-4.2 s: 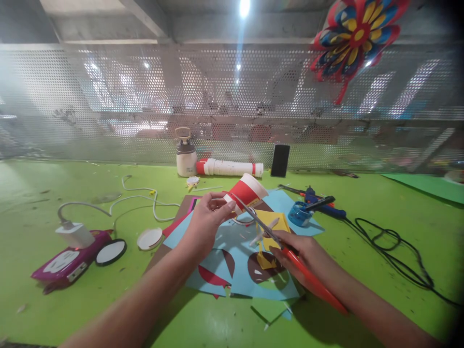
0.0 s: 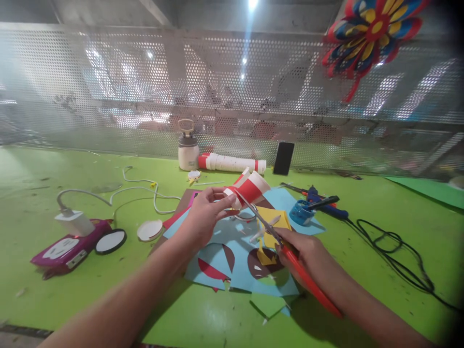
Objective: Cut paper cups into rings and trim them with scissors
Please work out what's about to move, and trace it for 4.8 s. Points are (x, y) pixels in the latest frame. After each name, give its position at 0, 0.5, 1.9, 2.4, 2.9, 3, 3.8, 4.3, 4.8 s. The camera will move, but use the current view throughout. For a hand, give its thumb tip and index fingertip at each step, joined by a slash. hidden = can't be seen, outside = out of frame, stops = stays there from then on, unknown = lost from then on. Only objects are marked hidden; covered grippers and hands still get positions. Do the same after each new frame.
large scissors with red and yellow handles: (283, 247) (285, 248) (290, 237) (303, 223) (293, 231) (293, 228) (292, 249) stops
red and white paper cup (base section): (233, 198) (237, 200) (239, 206) (224, 187) (225, 188) (218, 187) (231, 209) (224, 204) (228, 205)
red and white paper cup wall section: (252, 187) (256, 189) (248, 206) (248, 206) (248, 206) (248, 206) (248, 206) (271, 176) (286, 156)
left hand: (241, 194)/(232, 194) (246, 200)/(236, 196) (244, 200)/(238, 195) (219, 180)/(225, 176) (221, 180)/(225, 179) (216, 178)/(219, 181) (234, 196)/(235, 204) (225, 189)/(227, 199) (229, 190)/(233, 199)
right hand: (276, 249)/(261, 242) (277, 249)/(262, 238) (275, 234)/(274, 229) (283, 220)/(282, 212) (275, 225)/(274, 215) (277, 223)/(277, 212) (290, 250)/(291, 238) unknown

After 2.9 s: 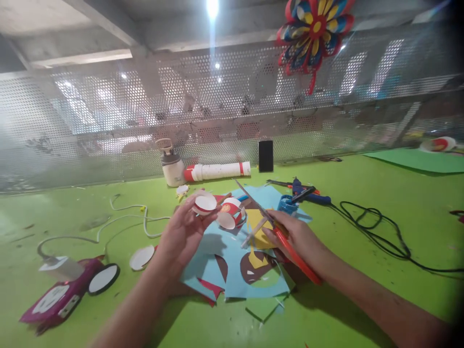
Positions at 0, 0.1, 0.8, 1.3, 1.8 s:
large scissors with red and yellow handles: (277, 230) (278, 226) (282, 247) stops
red and white paper cup (base section): (204, 204) (199, 204) (216, 222) (209, 218) (213, 218)
red and white paper cup wall section: (231, 214) (231, 214) (231, 214) (251, 180) (264, 157)
left hand: (199, 198)/(204, 195) (195, 196)/(199, 197) (215, 209)/(220, 216) (205, 204)/(212, 212) (209, 205)/(218, 211)
right hand: (261, 227)/(260, 218) (264, 224)/(263, 213) (280, 248)/(281, 236) unknown

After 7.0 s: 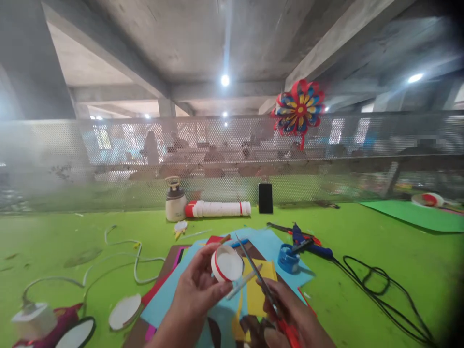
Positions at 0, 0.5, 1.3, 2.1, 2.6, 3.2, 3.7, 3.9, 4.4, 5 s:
large scissors with red and yellow handles: hidden (280, 321) (282, 316) (284, 311) (284, 315) (283, 320) (283, 320) (283, 319) (285, 319) (287, 321)
red and white paper cup (base section): (227, 264) (228, 263) (229, 262) (229, 263) (230, 263) (234, 268) (234, 269) (234, 268) (232, 267) (235, 273)
left hand: (233, 281)/(222, 247) (237, 281)/(224, 247) (236, 270)/(227, 251) (228, 259)/(228, 257) (242, 278)/(226, 251) (240, 288)/(229, 254) (240, 288)/(229, 255) (239, 289)/(228, 253) (237, 287)/(228, 255) (236, 293)/(230, 255)

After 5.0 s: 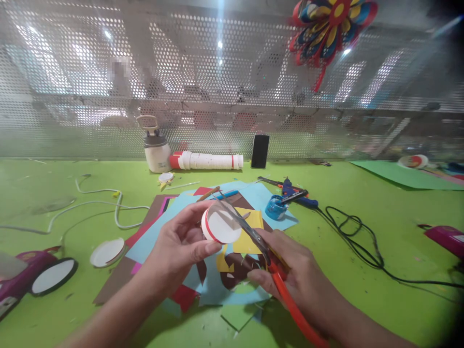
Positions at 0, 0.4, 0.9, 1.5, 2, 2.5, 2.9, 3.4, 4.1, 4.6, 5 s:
red and white paper cup (base section): (220, 224) (217, 221) (222, 228) (215, 226) (220, 232) (217, 231) (214, 229) (222, 237) (224, 243) (219, 243) (223, 248)
left hand: (221, 244)/(216, 206) (214, 238)/(217, 206) (219, 244)/(224, 209) (209, 231)/(225, 213) (210, 235)/(222, 222) (203, 229)/(225, 220) (201, 221)/(226, 221) (208, 230)/(228, 229) (211, 230)/(232, 244) (208, 227)/(232, 243) (213, 232)/(234, 250)
right hand: (249, 268)/(246, 243) (249, 267)/(246, 243) (249, 271)/(245, 242) (249, 270)/(247, 246) (249, 272)/(245, 238) (248, 272)/(247, 245) (248, 275)/(248, 250) (246, 276)/(246, 250) (246, 276)/(245, 244) (246, 280)/(250, 264) (248, 278)/(245, 242)

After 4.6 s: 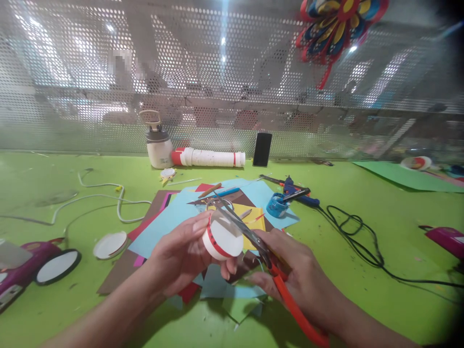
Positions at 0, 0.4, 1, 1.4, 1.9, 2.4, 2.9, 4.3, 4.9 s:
large scissors with red and yellow handles: (273, 265) (271, 263) (273, 266) (270, 252) (270, 255) (271, 259) (271, 260) stops
red and white paper cup (base section): (223, 237) (227, 242) (222, 240) (227, 219) (230, 223) (222, 221) (227, 228) (222, 232) (225, 239)
left hand: (213, 221)/(236, 237) (218, 226)/(238, 244) (212, 222)/(232, 243) (221, 218)/(229, 202) (222, 225)/(233, 207) (210, 212)/(232, 214) (215, 217)/(236, 226) (215, 217)/(230, 227) (218, 221)/(235, 241)
right hand: (248, 274)/(252, 259) (249, 272)/(248, 237) (247, 274)/(248, 254) (250, 254)/(250, 234) (251, 258)/(248, 233) (252, 263)/(249, 243) (249, 265)/(249, 244) (248, 268)/(247, 248) (247, 268)/(245, 244)

